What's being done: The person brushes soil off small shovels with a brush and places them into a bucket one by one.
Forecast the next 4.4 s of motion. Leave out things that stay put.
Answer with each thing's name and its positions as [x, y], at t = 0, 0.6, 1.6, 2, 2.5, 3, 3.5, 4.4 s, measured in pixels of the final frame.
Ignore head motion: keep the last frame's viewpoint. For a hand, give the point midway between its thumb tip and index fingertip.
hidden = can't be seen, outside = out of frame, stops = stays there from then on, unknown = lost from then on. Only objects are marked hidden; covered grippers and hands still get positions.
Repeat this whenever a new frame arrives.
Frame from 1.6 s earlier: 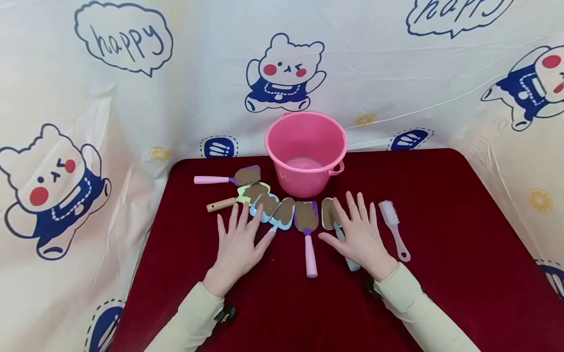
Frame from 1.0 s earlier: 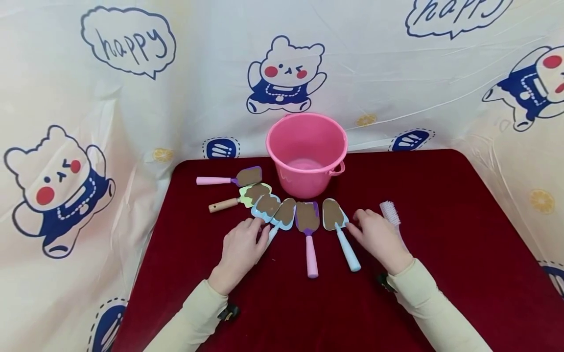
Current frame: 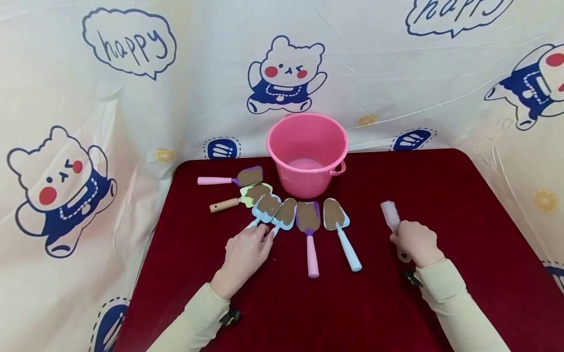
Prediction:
pale purple scrub brush: [394, 225] [389, 224] [377, 214] [375, 217] [376, 219] [379, 221] [377, 219] [338, 220]
light blue pointed shovel: [340, 231] [340, 231] [340, 231] [337, 224] [337, 226] [332, 220] [325, 218] [318, 221]
left hand: [261, 236] [260, 238] [314, 239] [339, 244] [344, 249] [324, 239] [308, 226] [302, 229]
right hand: [389, 241] [386, 238] [377, 223] [375, 226] [377, 228] [378, 228] [374, 225] [335, 227]

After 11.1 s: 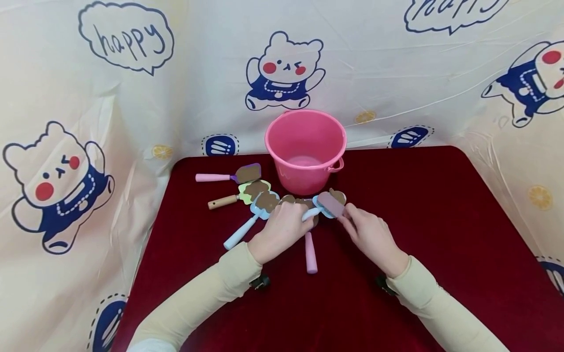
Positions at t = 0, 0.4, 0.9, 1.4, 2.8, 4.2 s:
pale purple scrub brush: [339, 210] [351, 203] [347, 206] stops

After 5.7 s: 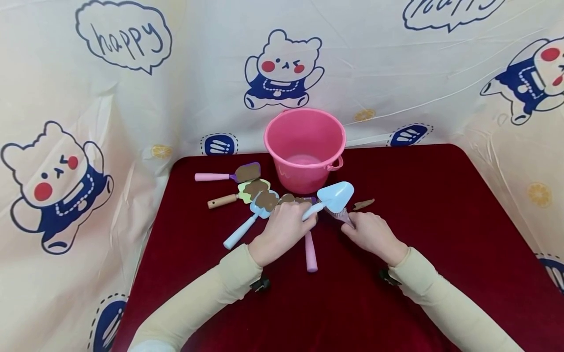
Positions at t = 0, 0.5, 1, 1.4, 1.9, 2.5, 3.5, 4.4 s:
pale purple scrub brush: [345, 217] [347, 217] [349, 216] [359, 207] [359, 207] [359, 208] [362, 205] [363, 203]
right hand: [345, 228] [347, 227] [348, 225] [355, 218] [356, 219] [354, 219] [357, 217] [359, 215]

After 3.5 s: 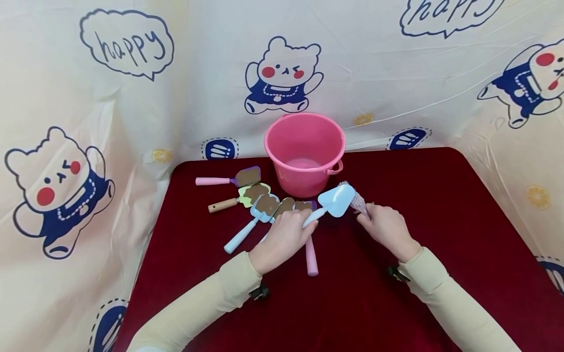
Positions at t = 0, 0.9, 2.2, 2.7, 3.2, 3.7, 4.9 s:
pale purple scrub brush: [362, 208] [363, 206] [368, 206] [365, 214] [365, 218] [364, 220] [361, 222]
light blue pointed shovel: [321, 210] [320, 207] [316, 212] [299, 182] [296, 156] [287, 153] [320, 156]
left hand: [305, 224] [305, 221] [299, 225] [278, 192] [282, 160] [279, 156] [299, 235]
right hand: [357, 220] [359, 218] [363, 219] [368, 224] [369, 228] [367, 230] [364, 232]

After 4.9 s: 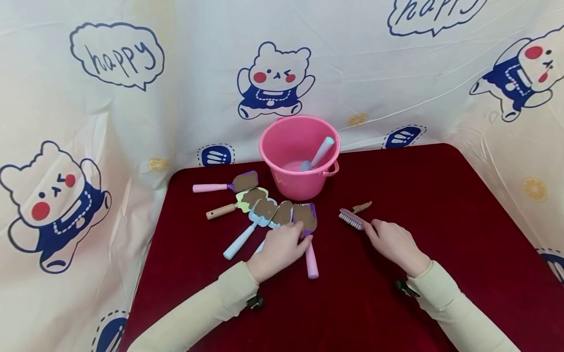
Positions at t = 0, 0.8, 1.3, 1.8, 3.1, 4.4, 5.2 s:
pale purple scrub brush: [359, 222] [359, 222] [359, 220] [343, 215] [334, 214] [337, 216] [333, 216]
purple shovel with pink handle: [308, 237] [309, 235] [306, 232] [310, 220] [310, 220] stops
left hand: [297, 238] [294, 251] [287, 243] [289, 234] [292, 234] stops
right hand: [362, 233] [361, 232] [362, 229] [343, 228] [332, 227] stops

